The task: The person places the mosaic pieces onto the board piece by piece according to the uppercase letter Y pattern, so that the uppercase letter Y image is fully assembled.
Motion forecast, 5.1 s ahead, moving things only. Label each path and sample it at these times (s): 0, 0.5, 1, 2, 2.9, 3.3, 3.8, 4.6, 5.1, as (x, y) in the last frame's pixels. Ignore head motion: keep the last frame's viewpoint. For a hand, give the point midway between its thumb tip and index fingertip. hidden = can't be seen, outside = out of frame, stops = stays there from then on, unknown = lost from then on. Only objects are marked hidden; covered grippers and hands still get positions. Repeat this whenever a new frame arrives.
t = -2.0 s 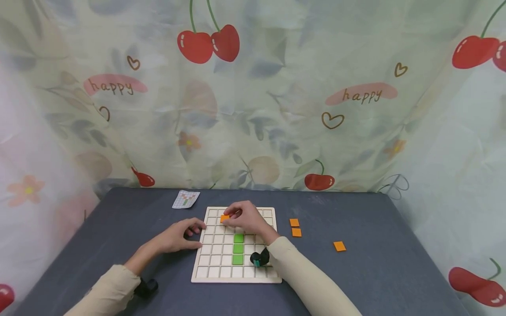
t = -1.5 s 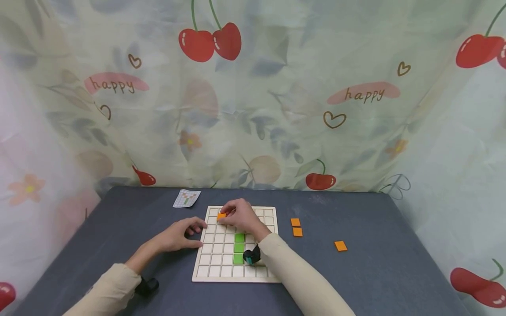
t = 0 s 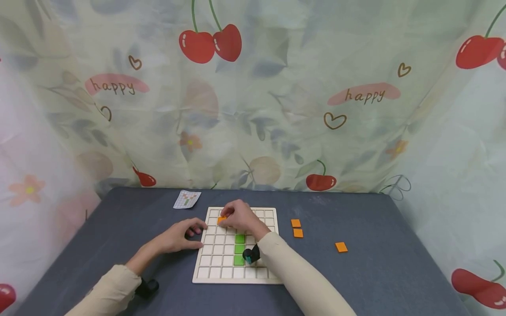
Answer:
orange square mosaic tile: (298, 233) (298, 233) (298, 233) (298, 233) (298, 233) (298, 234) (299, 235) (289, 227) (274, 223)
right hand: (221, 218) (235, 213) (258, 219) (298, 226) (296, 232) (296, 232) (297, 233) (287, 226) (272, 223)

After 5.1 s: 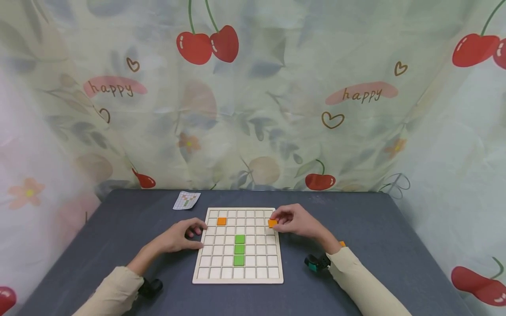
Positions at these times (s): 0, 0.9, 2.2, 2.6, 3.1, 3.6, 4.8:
orange square mosaic tile: (273, 223) (246, 225) (232, 228) stops
right hand: (272, 223) (245, 224) (231, 227) (230, 227) (230, 228) (234, 224) (283, 217)

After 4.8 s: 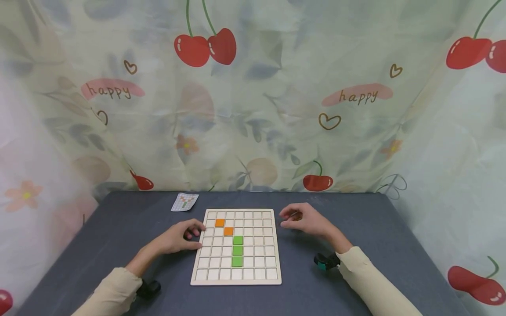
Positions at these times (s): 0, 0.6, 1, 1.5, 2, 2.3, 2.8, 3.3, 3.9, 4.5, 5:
orange square mosaic tile: (293, 224) (293, 224) (293, 224) (293, 223) (294, 221) (294, 220) (292, 219) (284, 222) (269, 226) (258, 228) (253, 228)
right hand: (281, 218) (292, 218) (291, 220) (291, 220) (291, 220) (292, 219) (288, 219) (282, 222) (268, 225) (257, 226) (252, 227)

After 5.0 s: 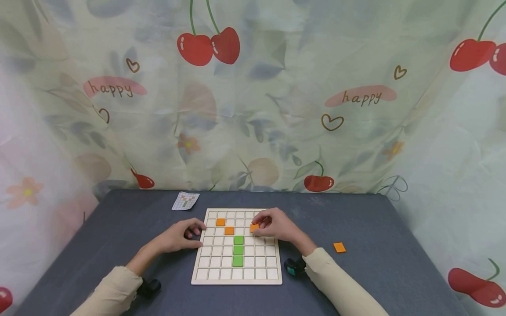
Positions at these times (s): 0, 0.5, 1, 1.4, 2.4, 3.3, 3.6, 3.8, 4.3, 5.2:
right hand: (253, 227) (249, 227) (248, 228) (247, 228) (250, 227) (278, 227) (288, 227) (298, 225) (315, 227) (334, 235)

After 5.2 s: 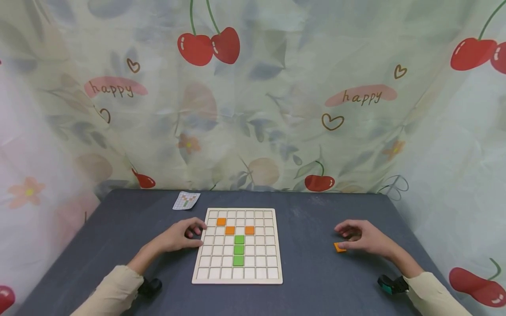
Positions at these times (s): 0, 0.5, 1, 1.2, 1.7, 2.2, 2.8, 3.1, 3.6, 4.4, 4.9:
orange square mosaic tile: (340, 247) (340, 247) (340, 247) (339, 247) (339, 247) (337, 243) (325, 241) (313, 238) (298, 236) (281, 226) (271, 221)
right hand: (334, 235) (335, 241) (336, 243) (336, 243) (335, 243) (333, 241) (320, 239) (310, 237) (296, 234) (279, 224) (269, 220)

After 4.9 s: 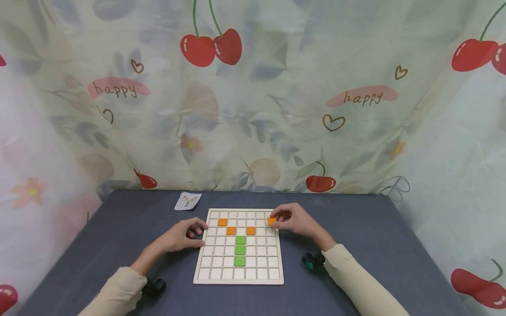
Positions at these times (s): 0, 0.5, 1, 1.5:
orange square mosaic tile: (272, 221) (266, 221) (262, 221) (261, 222)
right hand: (271, 220) (265, 220) (260, 220) (259, 219)

